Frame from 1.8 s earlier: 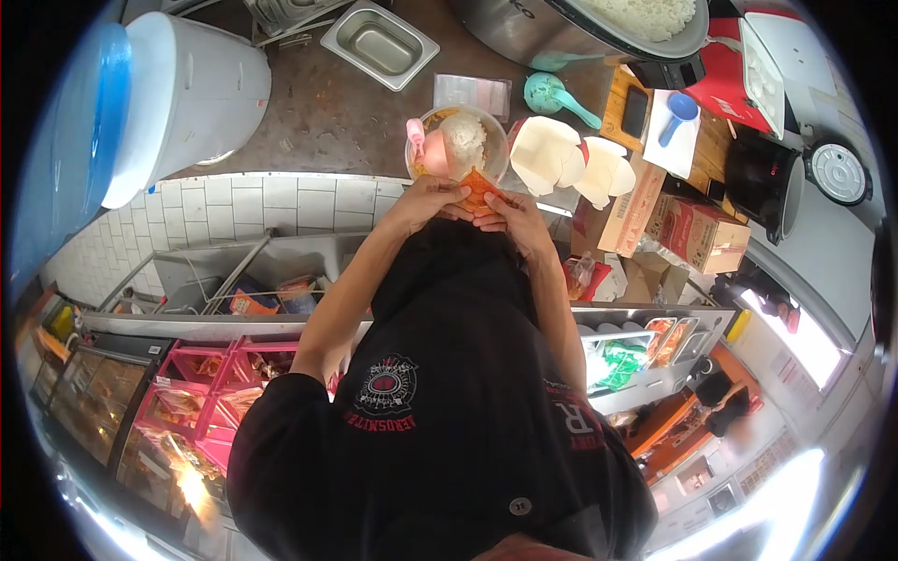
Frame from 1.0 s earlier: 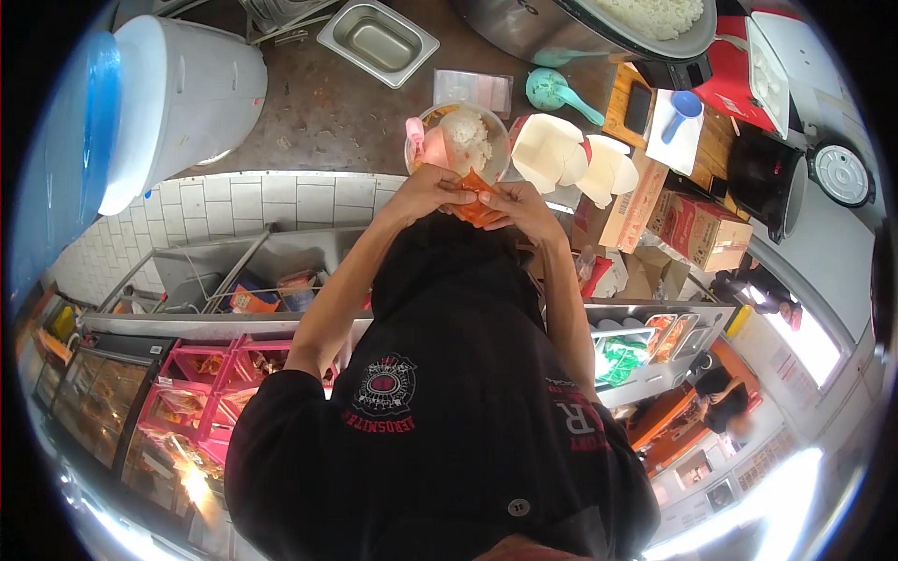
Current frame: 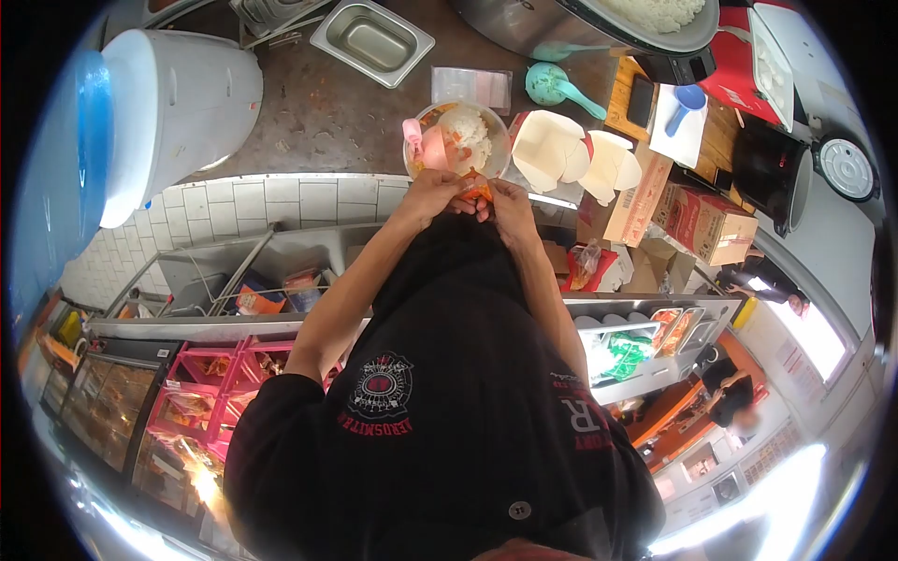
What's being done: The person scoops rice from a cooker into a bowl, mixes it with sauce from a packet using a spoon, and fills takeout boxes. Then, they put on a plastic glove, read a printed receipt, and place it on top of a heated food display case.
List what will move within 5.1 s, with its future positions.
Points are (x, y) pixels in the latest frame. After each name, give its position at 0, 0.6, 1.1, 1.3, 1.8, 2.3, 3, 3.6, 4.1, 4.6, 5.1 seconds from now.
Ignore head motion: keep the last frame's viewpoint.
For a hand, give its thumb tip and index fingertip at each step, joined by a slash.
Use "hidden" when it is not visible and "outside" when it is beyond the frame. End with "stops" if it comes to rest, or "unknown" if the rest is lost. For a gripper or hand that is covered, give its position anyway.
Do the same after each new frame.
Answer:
orange sauce packet: (474, 188) (476, 180) (473, 181) (469, 185) (463, 200) (473, 191) (472, 195) (479, 193) (480, 195) (466, 199) (470, 209)
left hand: (467, 179)/(471, 190) (466, 190)/(465, 184) (465, 196)/(465, 189) (466, 197)/(465, 195) (463, 207)/(453, 196) (472, 203)/(465, 199) (471, 188)/(473, 195) (479, 195)/(476, 199) (473, 195)/(468, 203) stops
right hand: (485, 178)/(476, 189) (483, 201)/(479, 189) (485, 195)/(476, 192) (481, 197)/(475, 192) (472, 210)/(471, 204) (485, 193)/(479, 194) (483, 184)/(475, 192) (488, 185)/(480, 194) (485, 196)/(478, 199) (482, 196)/(468, 205) (474, 199)/(472, 202)

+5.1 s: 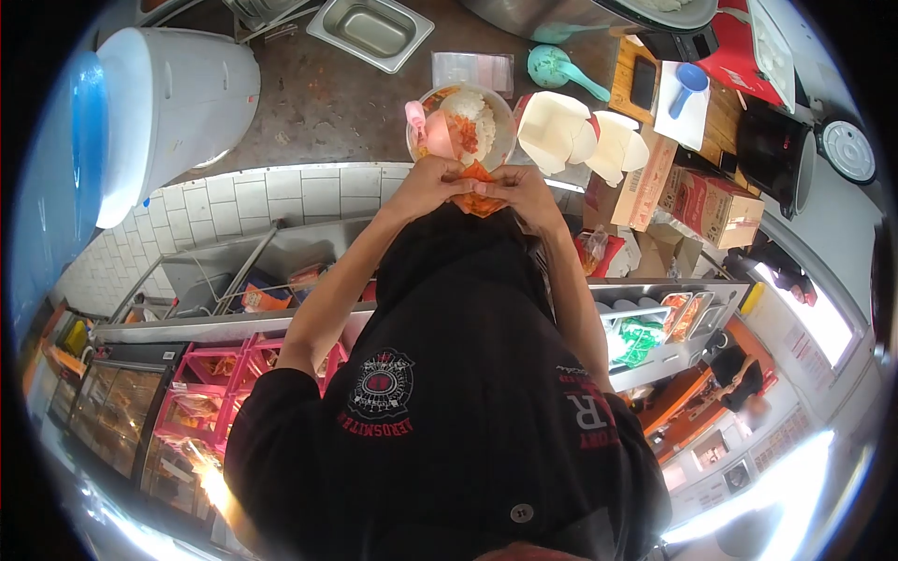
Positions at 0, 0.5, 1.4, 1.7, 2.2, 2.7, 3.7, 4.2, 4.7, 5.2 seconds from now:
orange sauce packet: (477, 192) (474, 182) (481, 192) (479, 197) (480, 195) (482, 203) (348, 140) (332, 118) stops
pink plastic scoop: (432, 132) (432, 132) (432, 132) (432, 132) (432, 132) (432, 132) (432, 132) (420, 140) (452, 158) (435, 138)
left hand: (475, 182)/(471, 183) (474, 166)/(473, 177) (473, 170)/(463, 177) (472, 173)/(464, 178) (474, 172)/(471, 173) (468, 177)/(466, 180) (323, 140)/(329, 138) (410, 143)/(406, 138) (403, 152)/(398, 148) (401, 153)/(397, 146)
right hand: (481, 182)/(479, 185) (484, 172)/(476, 174) (484, 170)/(479, 175) (483, 173)/(477, 175) (484, 169)/(483, 170) (479, 178)/(478, 174) (447, 138)/(455, 111) (429, 147)/(437, 147) (487, 167)/(485, 152) (466, 145)/(467, 139)

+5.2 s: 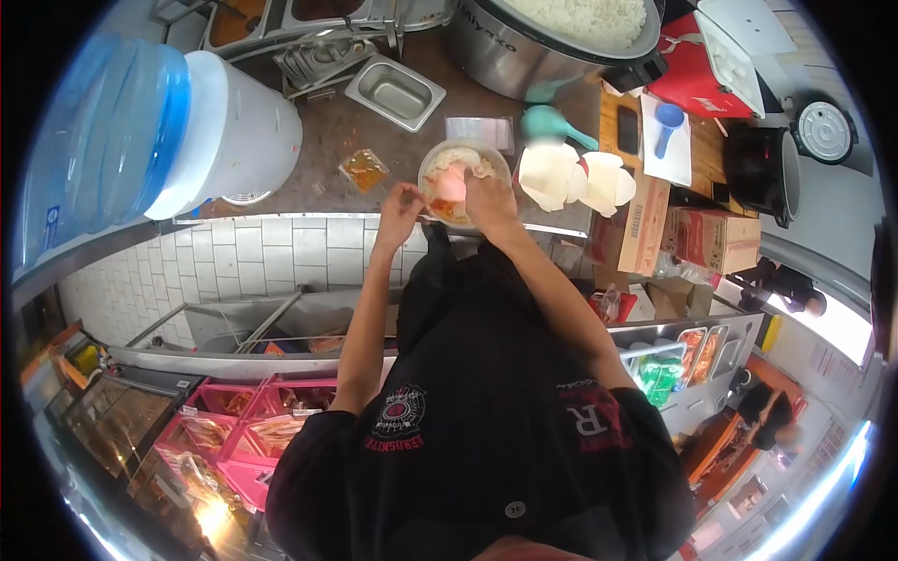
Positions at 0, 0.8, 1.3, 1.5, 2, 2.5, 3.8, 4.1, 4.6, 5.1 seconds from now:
pink plastic scoop: (450, 184) (458, 194) (466, 180) (448, 180) (478, 171) (456, 197) (430, 183) (436, 181) (432, 181) (463, 166)
clear round mixing bowl: (464, 182) (466, 181) (467, 183) (464, 180) (457, 179) (450, 175) (448, 174) (449, 177) (454, 170) (448, 177)
left hand: (422, 198)/(418, 192) (428, 198)/(421, 192) (429, 198)/(423, 190) (431, 197)/(423, 190) (438, 216)/(433, 217) (412, 186)/(410, 192) (406, 182)/(404, 188) (419, 208)/(430, 214) (412, 180)/(416, 186) (415, 208)/(419, 212)
right hand: (476, 187)/(477, 183) (481, 191)/(481, 191) (496, 184)/(498, 186) (474, 182)/(471, 174) (501, 183)/(497, 174) (467, 190)/(467, 188) (450, 184)/(443, 170) (464, 186)/(457, 165) (445, 186)/(441, 168) (484, 188)/(484, 153)

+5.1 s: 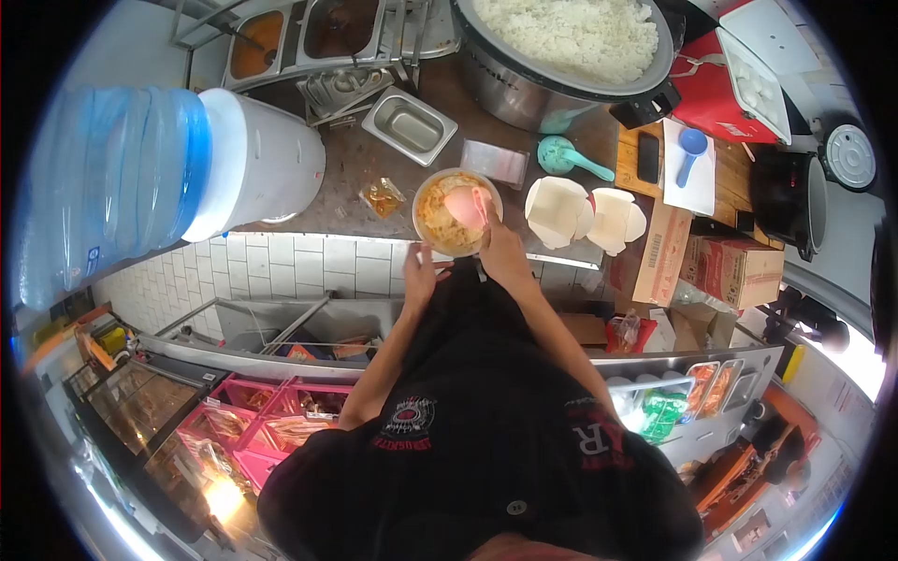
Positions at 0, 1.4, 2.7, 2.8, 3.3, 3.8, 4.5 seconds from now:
pink plastic scoop: (467, 206) (449, 214) (446, 209) (460, 198) (439, 204) (444, 219) (452, 222)
left hand: (424, 241)/(430, 243) (417, 235)/(419, 233) (421, 235)/(426, 245) (406, 215)/(410, 223) (422, 228)/(428, 232) (414, 192)/(414, 191) (415, 197)/(417, 199)
right hand: (486, 228)/(488, 193) (470, 239)/(473, 209) (461, 229)/(465, 209) (470, 217)/(481, 194) (463, 219)/(463, 199) stops

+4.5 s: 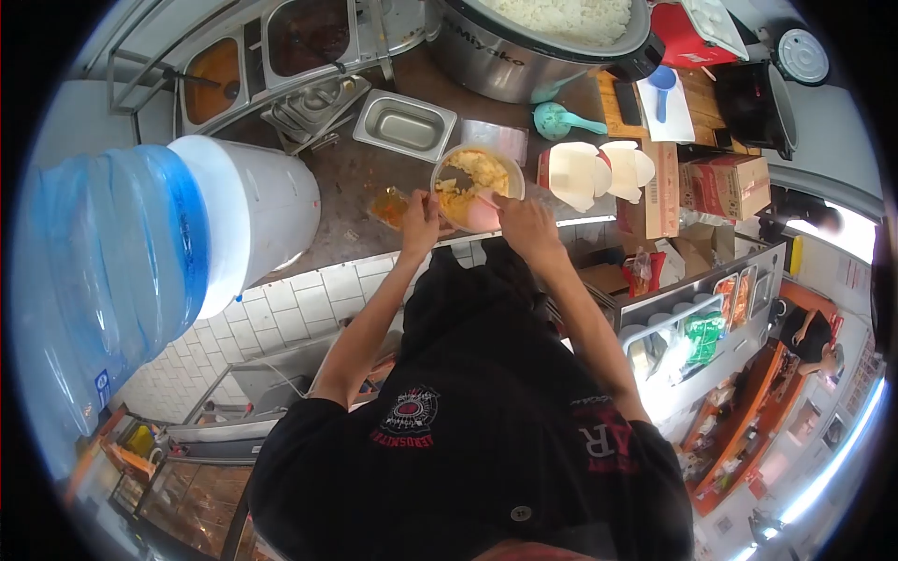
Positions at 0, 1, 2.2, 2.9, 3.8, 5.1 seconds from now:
pink plastic scoop: (484, 212) (484, 177) (473, 192) (492, 183) (457, 188) (463, 194)
left hand: (436, 197)/(436, 198) (439, 219)/(435, 219) (460, 235)/(458, 235) (445, 213)/(442, 218) (436, 194)/(431, 195) (450, 217)/(447, 220)
right hand: (499, 206)/(493, 190) (496, 193)/(499, 172) (495, 210)/(491, 185) (502, 202)/(505, 181) (480, 197)/(479, 178) (483, 200)/(482, 184)

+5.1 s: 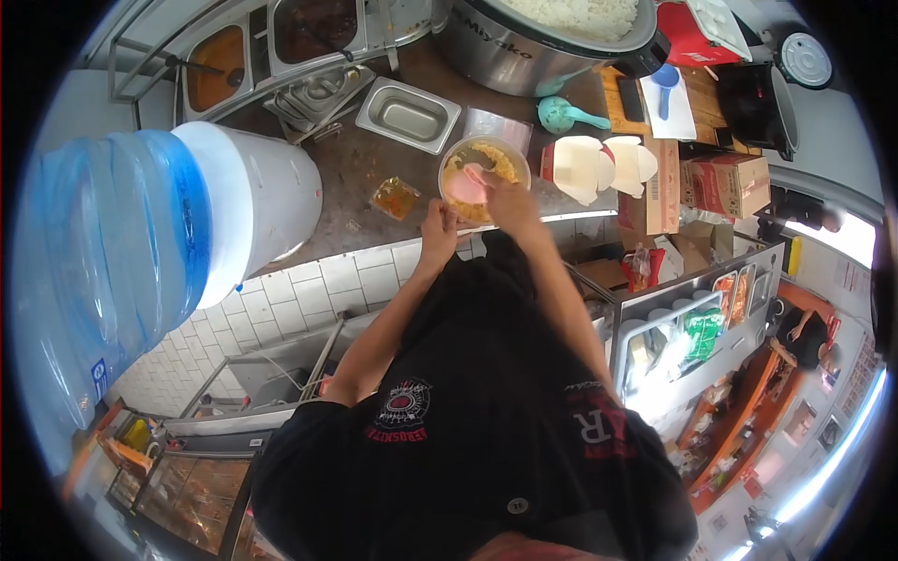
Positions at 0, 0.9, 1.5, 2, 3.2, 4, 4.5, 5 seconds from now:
pink plastic scoop: (467, 185) (477, 185) (480, 174) (470, 191) (584, 164) (489, 198) (475, 182) (466, 187)
left hand: (454, 207)/(451, 210) (457, 208)/(454, 209) (456, 209)/(454, 211) (457, 208)/(454, 210) (456, 209)/(455, 212) (456, 210)/(455, 211) (454, 209)/(446, 197) (458, 210)/(446, 180)
right hand: (487, 191)/(486, 175) (495, 195)/(501, 191) (513, 195)/(516, 183) (488, 202)/(496, 202) (600, 197)/(612, 179) (506, 200)/(513, 193) (509, 198)/(516, 208) (486, 199)/(495, 198)

